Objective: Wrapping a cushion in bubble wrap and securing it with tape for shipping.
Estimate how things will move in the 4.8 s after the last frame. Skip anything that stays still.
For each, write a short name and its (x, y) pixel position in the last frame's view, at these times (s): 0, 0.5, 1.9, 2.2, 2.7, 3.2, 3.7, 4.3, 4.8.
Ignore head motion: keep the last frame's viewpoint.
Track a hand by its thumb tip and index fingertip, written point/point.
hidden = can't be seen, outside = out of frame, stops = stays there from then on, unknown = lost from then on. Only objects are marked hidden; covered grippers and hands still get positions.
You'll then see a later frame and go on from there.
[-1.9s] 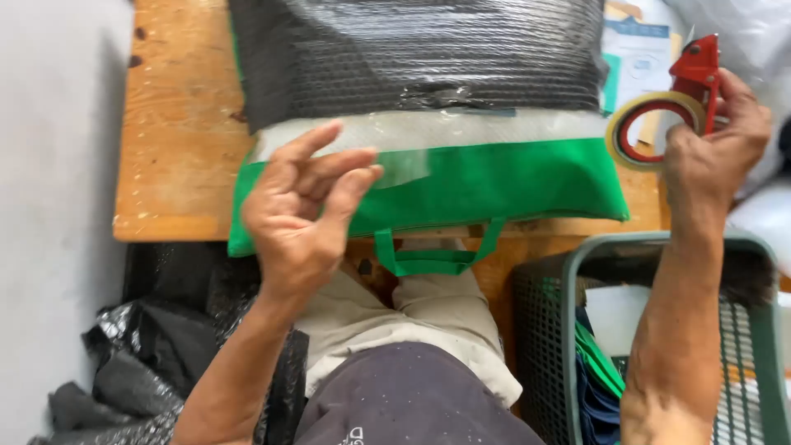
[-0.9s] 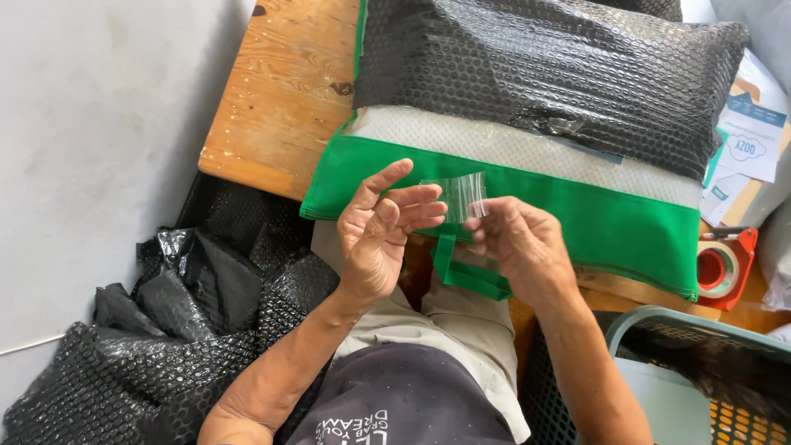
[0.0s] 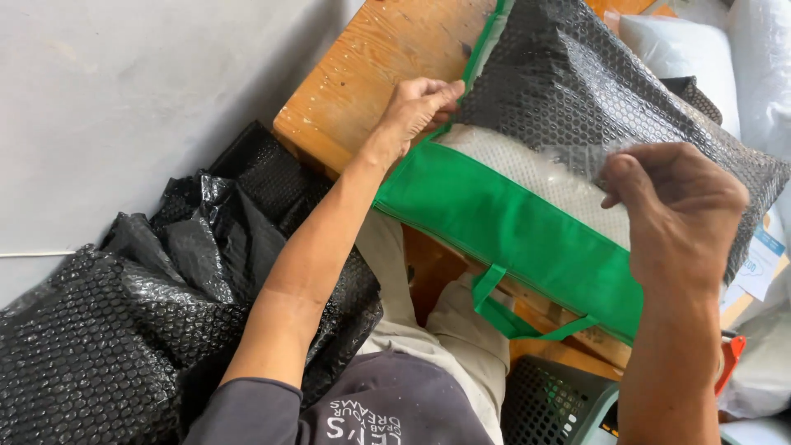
strip of clear tape: (578, 161) (487, 107) (462, 118) (459, 127) (459, 134) hidden hidden hidden hidden
black bubble wrap sheet: (612, 111) (620, 129) (611, 119) (606, 124) (603, 123) (614, 117) (613, 124) (611, 138) (611, 138)
left hand: (462, 87)/(454, 93) (466, 116)/(457, 105) (465, 117)/(442, 108) (459, 129)/(443, 102) (464, 143)/(449, 104) (450, 126)/(450, 105) (493, 174)/(486, 121) (509, 184)/(488, 119) (498, 181)/(453, 119)
right hand: (608, 153)/(611, 160) (509, 92)/(524, 97) (457, 120)/(475, 115) (465, 128)/(474, 119) (469, 138)/(480, 116) (513, 123)/(509, 115) (500, 131)/(501, 126) (499, 135)/(498, 117) (497, 132)/(494, 122)

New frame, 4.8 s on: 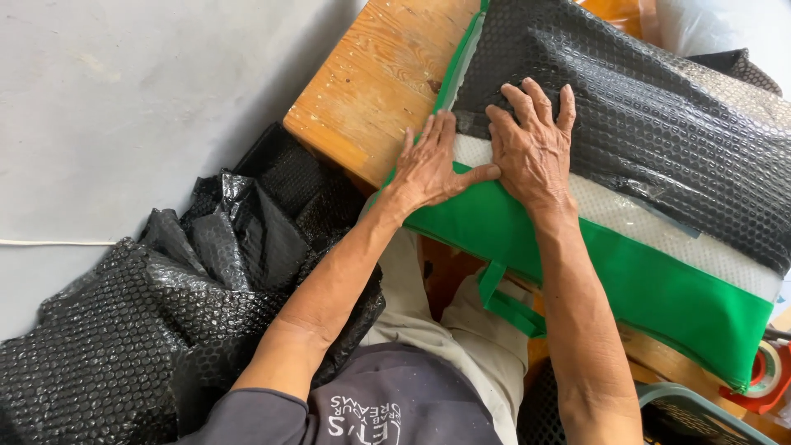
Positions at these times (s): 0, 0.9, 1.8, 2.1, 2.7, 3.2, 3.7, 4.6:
cushion in green and white bag: (593, 173) (593, 173) (593, 173) (623, 178) (556, 189) (547, 191) (540, 197) (533, 201)
black bubble wrap sheet: (624, 124) (624, 124) (624, 124) (659, 123) (616, 144) (607, 145) (590, 151) (585, 153)
left hand: (493, 173)/(451, 113) (491, 181)/(429, 117) (478, 188)/(454, 141) (493, 156)/(458, 127) (534, 9)/(502, 8) outside outside outside
right hand: (495, 124)/(491, 114) (494, 121)/(488, 110) (492, 128)/(502, 99) (693, 136)/(711, 104) (766, 214)/outside outside (790, 165)/outside (777, 170)/(778, 180)

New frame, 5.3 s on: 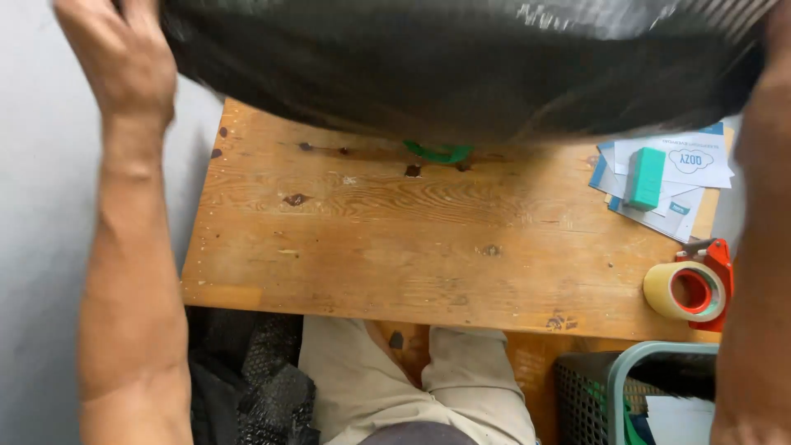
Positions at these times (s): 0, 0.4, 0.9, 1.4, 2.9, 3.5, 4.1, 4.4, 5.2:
cushion in green and white bag: (438, 193) (438, 165) (432, 174) (422, 176) (433, 170) (440, 172) (442, 174) (438, 187) (437, 189)
black bubble wrap sheet: (439, 168) (438, 159) (431, 169) (420, 172) (432, 166) (440, 168) (441, 168) (437, 182) (436, 184)

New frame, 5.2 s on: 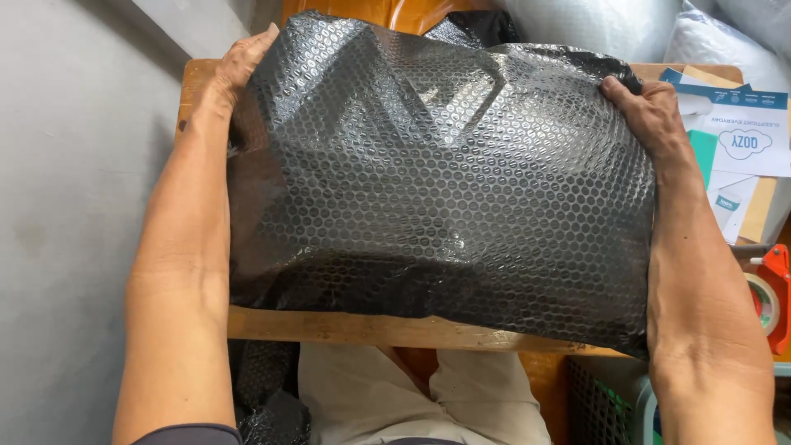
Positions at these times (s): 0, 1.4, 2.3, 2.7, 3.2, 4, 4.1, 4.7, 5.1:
cushion in green and white bag: (439, 185) (436, 189) (493, 76) (475, 212) (462, 252) (454, 275) (457, 271) (444, 272) (438, 277)
black bubble wrap sheet: (439, 183) (437, 186) (493, 76) (475, 204) (462, 248) (453, 271) (456, 267) (444, 269) (438, 275)
left hand: (272, 23)/(290, 41) (243, 26)/(234, 41) outside (132, 291)/(121, 288) (171, 333)/(164, 331) (172, 344)/(162, 351) (171, 343)/(158, 351) (175, 334)/(165, 330) (183, 335)/(160, 348)
right hand: (602, 80)/(618, 109) (674, 56)/(669, 77) unknown

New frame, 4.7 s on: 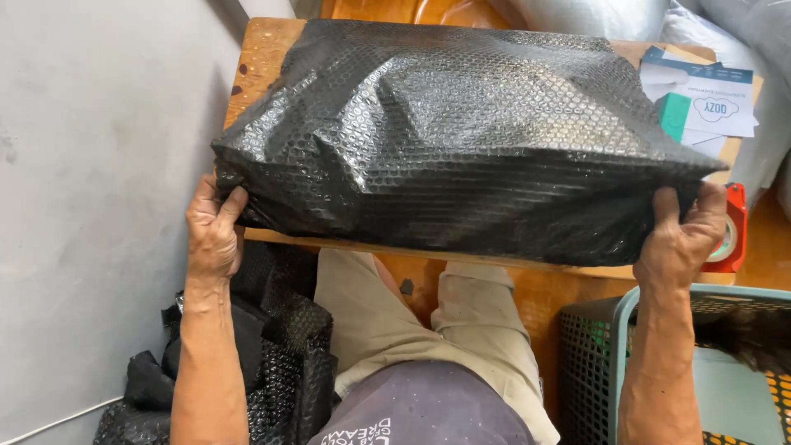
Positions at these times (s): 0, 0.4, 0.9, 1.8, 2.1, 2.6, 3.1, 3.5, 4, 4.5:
left hand: (243, 189)/(236, 184) (247, 194)/(233, 192) (261, 170)/(239, 140) (286, 97)/(283, 94) (294, 73)/(289, 67) (324, 52)/(312, 47) (315, 47)/(283, 68) (319, 60)/(293, 64) (316, 50)/(314, 52) (332, 48)/(319, 58)
right hand: (668, 189)/(681, 189) (662, 199)/(673, 189) (641, 166)/(662, 170) (628, 97)/(639, 102) (631, 63)/(641, 55) (610, 68)/(618, 75) (614, 60)/(609, 69) (601, 77)/(599, 74) (601, 67)/(601, 89) (600, 63)/(607, 75)

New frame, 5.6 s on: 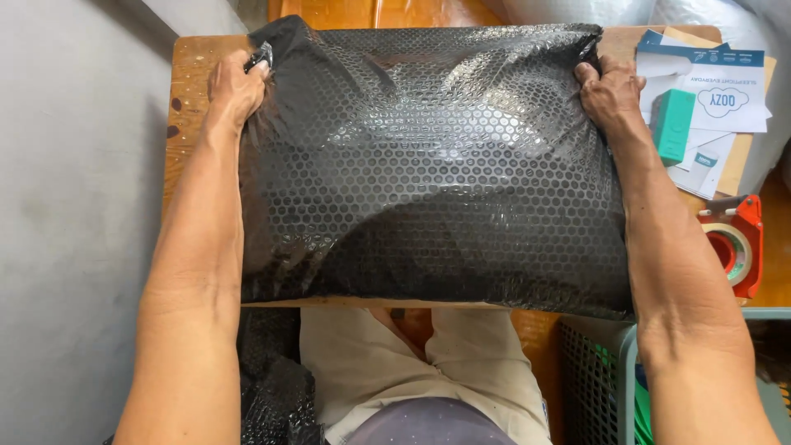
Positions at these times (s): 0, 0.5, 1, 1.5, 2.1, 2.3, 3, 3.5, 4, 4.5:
cushion in green and white bag: (433, 171) (425, 168) (445, 100) (419, 243) (407, 258) (403, 269) (406, 291) (425, 281) (425, 287) (420, 271)
black bubble wrap sheet: (433, 171) (425, 168) (445, 100) (419, 243) (407, 258) (403, 269) (406, 291) (425, 281) (425, 287) (420, 271)
left hand: (263, 67)/(258, 77) (255, 63)/(250, 74) outside (62, 283)/(74, 312) (135, 375)/(146, 361) (183, 368)/(154, 372) (176, 370)/(151, 376) (170, 353)/(160, 364) (168, 363)/(117, 371) (175, 348)/(172, 346)
right hand: (582, 66)/(586, 80) (589, 63)/(593, 76) outside (773, 329)/(784, 338) (678, 345)/(667, 350) (663, 347)/(663, 357) (674, 370)/(660, 357) (669, 336)/(674, 361) (672, 337)/(662, 345) (662, 316)/(647, 339)

